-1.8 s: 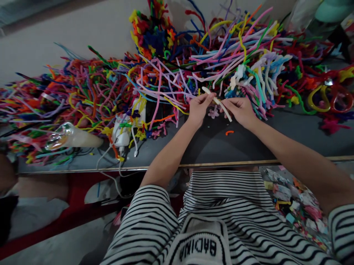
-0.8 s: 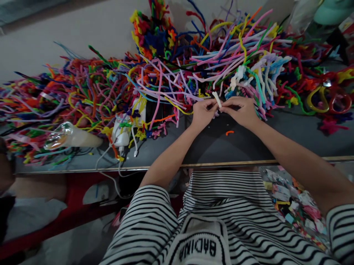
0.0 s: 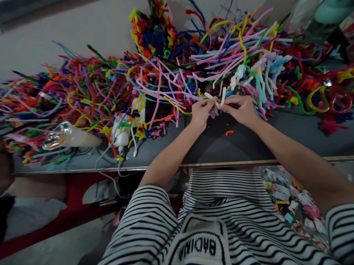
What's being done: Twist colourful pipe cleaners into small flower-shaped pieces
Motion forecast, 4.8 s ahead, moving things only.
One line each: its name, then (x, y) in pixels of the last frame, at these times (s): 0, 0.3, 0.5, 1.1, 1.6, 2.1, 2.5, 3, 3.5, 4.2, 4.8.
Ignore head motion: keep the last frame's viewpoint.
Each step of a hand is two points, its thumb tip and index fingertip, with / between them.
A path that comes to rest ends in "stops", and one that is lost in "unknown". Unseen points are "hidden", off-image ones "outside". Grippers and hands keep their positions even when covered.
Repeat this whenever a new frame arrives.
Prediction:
left hand: (219, 92)/(216, 105) (221, 94)/(216, 107) (223, 99)/(219, 106) (219, 96)/(219, 103) (221, 94)/(219, 94) (221, 96)/(216, 103) (219, 94)/(215, 102) (219, 95)/(217, 100) (222, 97)/(219, 104) (217, 93)/(214, 104) (225, 100)/(221, 107)
right hand: (216, 108)/(222, 110) (218, 108)/(221, 110) (217, 109)/(221, 111) (217, 104)/(223, 109) (219, 107)/(225, 110) (221, 99)/(225, 106) (216, 107)/(220, 111) (215, 108)/(220, 112) (215, 108)/(223, 113) (215, 107)/(220, 113) (217, 110)/(223, 116)

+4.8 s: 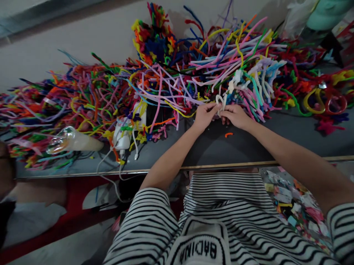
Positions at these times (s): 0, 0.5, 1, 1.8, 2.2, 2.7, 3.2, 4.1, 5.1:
white pipe cleaner: (221, 103) (221, 101) (219, 100) (217, 105) (218, 104) (218, 104) (218, 108) (216, 105) (215, 108)
left hand: (224, 103)/(220, 110) (225, 104)/(219, 110) (221, 101)/(221, 106) (215, 96)/(213, 107) (215, 96)/(216, 103) (213, 96)/(214, 100) (218, 97)/(218, 103) (215, 95)/(215, 100) (209, 96)/(218, 94)
right hand: (216, 113)/(222, 119) (217, 107)/(222, 118) (216, 106)/(221, 117) (220, 108)/(223, 118) (218, 109)/(222, 120) (215, 108)/(221, 119) (214, 112)/(221, 122) (213, 114)/(218, 121) (211, 118)/(219, 127)

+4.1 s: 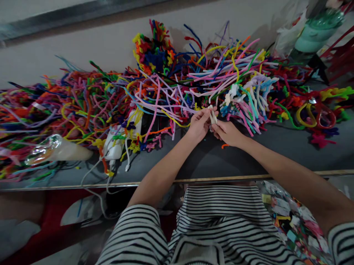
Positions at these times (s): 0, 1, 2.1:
right hand: (210, 125)/(214, 132) (208, 130)/(216, 138) (221, 111)/(220, 121)

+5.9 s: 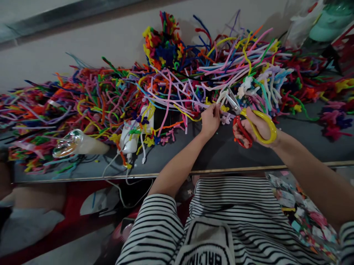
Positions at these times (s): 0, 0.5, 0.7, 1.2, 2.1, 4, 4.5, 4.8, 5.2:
white pipe cleaner: (222, 98) (227, 101) (226, 101) (234, 103) (235, 121) (216, 94) (228, 97) (228, 98) (225, 96)
scissors with yellow and red handles: (244, 118) (242, 114) (241, 113) (268, 80) (241, 115) (243, 116) (242, 110) (239, 108) (240, 107)
left hand: (219, 103)/(220, 114) (226, 109)/(226, 117) (223, 105)/(223, 115) (228, 108)/(227, 114) (232, 119)/(235, 121) (211, 100)/(212, 93) (225, 106)/(227, 101) (224, 105)/(226, 101) (222, 103)/(222, 99)
right hand: (241, 104)/(236, 129) (239, 98)/(236, 125) (237, 102)/(236, 126) (240, 93)/(255, 95) (233, 130)/(243, 124) (238, 105)/(239, 132) (239, 94)/(227, 120) (242, 89)/(228, 118) (249, 89)/(231, 119)

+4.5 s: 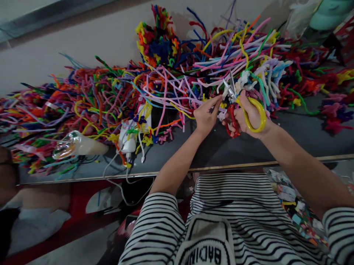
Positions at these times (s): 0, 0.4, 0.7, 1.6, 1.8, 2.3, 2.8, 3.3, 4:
white pipe cleaner: (225, 93) (224, 94) (221, 92) (217, 93) (213, 92) (216, 90) stops
scissors with yellow and red handles: (239, 105) (234, 104) (235, 104) (228, 106) (223, 103) (226, 102) stops
left hand: (221, 102)/(223, 97) (221, 102)/(223, 97) (219, 99)/(218, 95) (215, 97)/(213, 93) (210, 95)/(209, 91) stops
right hand: (234, 89)/(223, 117) (238, 84)/(224, 114) (245, 83)/(227, 115) (241, 85)/(221, 113) (236, 83)/(215, 113) (237, 85)/(224, 115) (240, 81)/(221, 112) (226, 86)/(220, 112) (233, 84)/(218, 110)

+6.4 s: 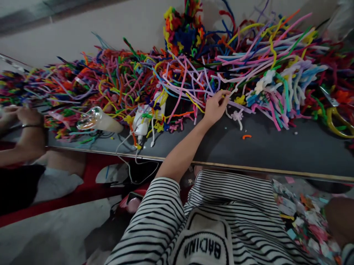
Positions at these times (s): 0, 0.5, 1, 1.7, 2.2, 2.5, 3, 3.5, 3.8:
white pipe cleaner: (231, 93) (234, 93) (237, 101) (244, 105) (237, 102) (238, 106) stops
left hand: (230, 94)/(231, 94) (230, 96)/(232, 94) (235, 103)/(237, 95) (238, 121)/(240, 118) (228, 98)/(230, 99) (229, 109)/(237, 104) (237, 105)/(238, 104) (234, 106)/(238, 105) (236, 110)/(236, 109)

